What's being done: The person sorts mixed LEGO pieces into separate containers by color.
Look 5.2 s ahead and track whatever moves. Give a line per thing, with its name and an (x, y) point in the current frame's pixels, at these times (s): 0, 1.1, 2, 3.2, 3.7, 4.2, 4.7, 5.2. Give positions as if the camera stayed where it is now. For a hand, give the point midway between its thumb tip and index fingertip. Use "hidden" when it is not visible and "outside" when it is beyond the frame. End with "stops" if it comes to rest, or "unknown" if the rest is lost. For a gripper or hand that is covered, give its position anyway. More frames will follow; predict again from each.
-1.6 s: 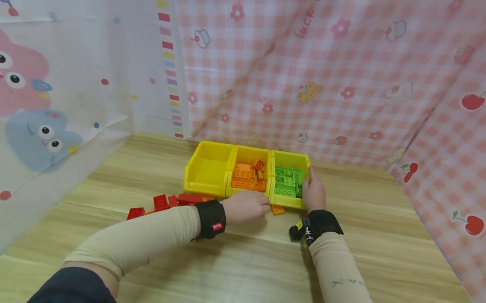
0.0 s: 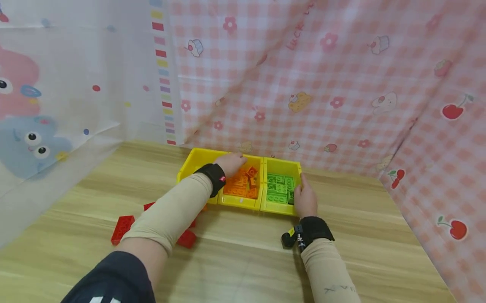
orange six-stud LEGO plate: hidden (157, 245) (157, 245) (157, 245) (157, 245) (157, 245) (158, 248) (192, 233)
left hand: (240, 165) (145, 222) (139, 219) (230, 189) (206, 194) (152, 228) (158, 247) (195, 231)

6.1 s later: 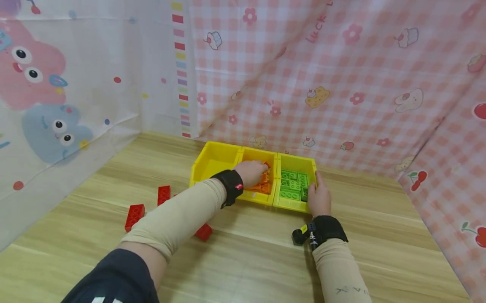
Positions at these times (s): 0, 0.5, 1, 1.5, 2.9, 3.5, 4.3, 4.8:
red rectangular LEGO brick: (134, 216) (134, 216) (134, 216) (134, 216) (134, 216) (134, 216) (134, 212) (197, 169)
left hand: (262, 172) (232, 191) (213, 205) (219, 206) (261, 188) (181, 196) (145, 208) (200, 170)

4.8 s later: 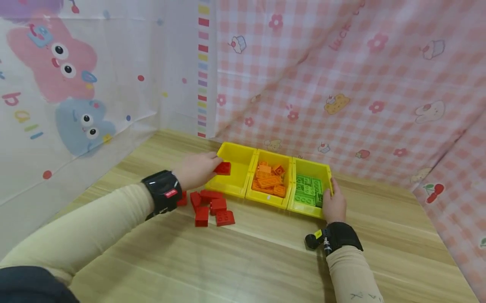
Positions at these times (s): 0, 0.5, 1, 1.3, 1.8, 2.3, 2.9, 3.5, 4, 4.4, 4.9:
red rectangular LEGO brick: (222, 168) (239, 181) stops
chunky red LEGO brick: (218, 205) (218, 205) (218, 205) (218, 205) (221, 204) (221, 205) (232, 170) (240, 179) stops
chunky red LEGO brick: (201, 216) (201, 216) (201, 216) (201, 216) (201, 216) (201, 216) (201, 216) (201, 216) (201, 216) (206, 218) (210, 210)
left hand: (217, 170) (234, 177) (233, 181) (237, 182) (224, 204) (222, 206) (232, 173) (240, 175) (229, 182) (211, 213) (214, 209)

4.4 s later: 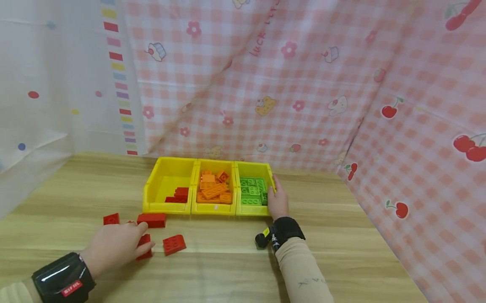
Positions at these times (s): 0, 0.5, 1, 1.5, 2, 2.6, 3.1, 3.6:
small red LEGO brick: (135, 233) (135, 233) (135, 233) (135, 233) (135, 233) (130, 232) (130, 239) (162, 185)
chunky red LEGO brick: (144, 247) (147, 237) (178, 181) (187, 182) (186, 186) stops
left hand: (152, 239) (154, 233) (180, 181) (187, 181) (187, 184) (141, 224) (134, 234) (159, 186)

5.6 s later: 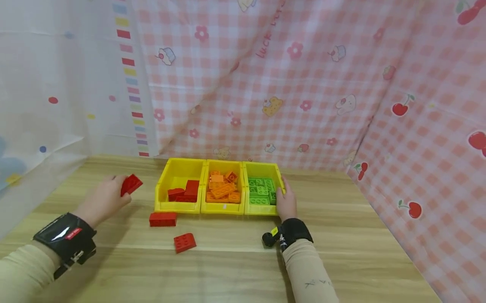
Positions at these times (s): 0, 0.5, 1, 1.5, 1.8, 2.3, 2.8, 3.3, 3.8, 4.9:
red rectangular LEGO brick: (131, 184) (195, 173) (196, 177) (192, 179) stops
long red LEGO brick: (163, 219) (163, 219) (163, 219) (163, 219) (165, 228) (165, 224) hidden hidden hidden (177, 181)
red six-stud LEGO brick: (185, 242) (185, 242) (185, 242) (185, 242) (185, 242) (185, 242) (185, 242) (185, 242) (185, 242) (190, 218)
left hand: (135, 187) (191, 174) (194, 177) (192, 184) (170, 217) (164, 218) (183, 175) (180, 180) (183, 181) (193, 215)

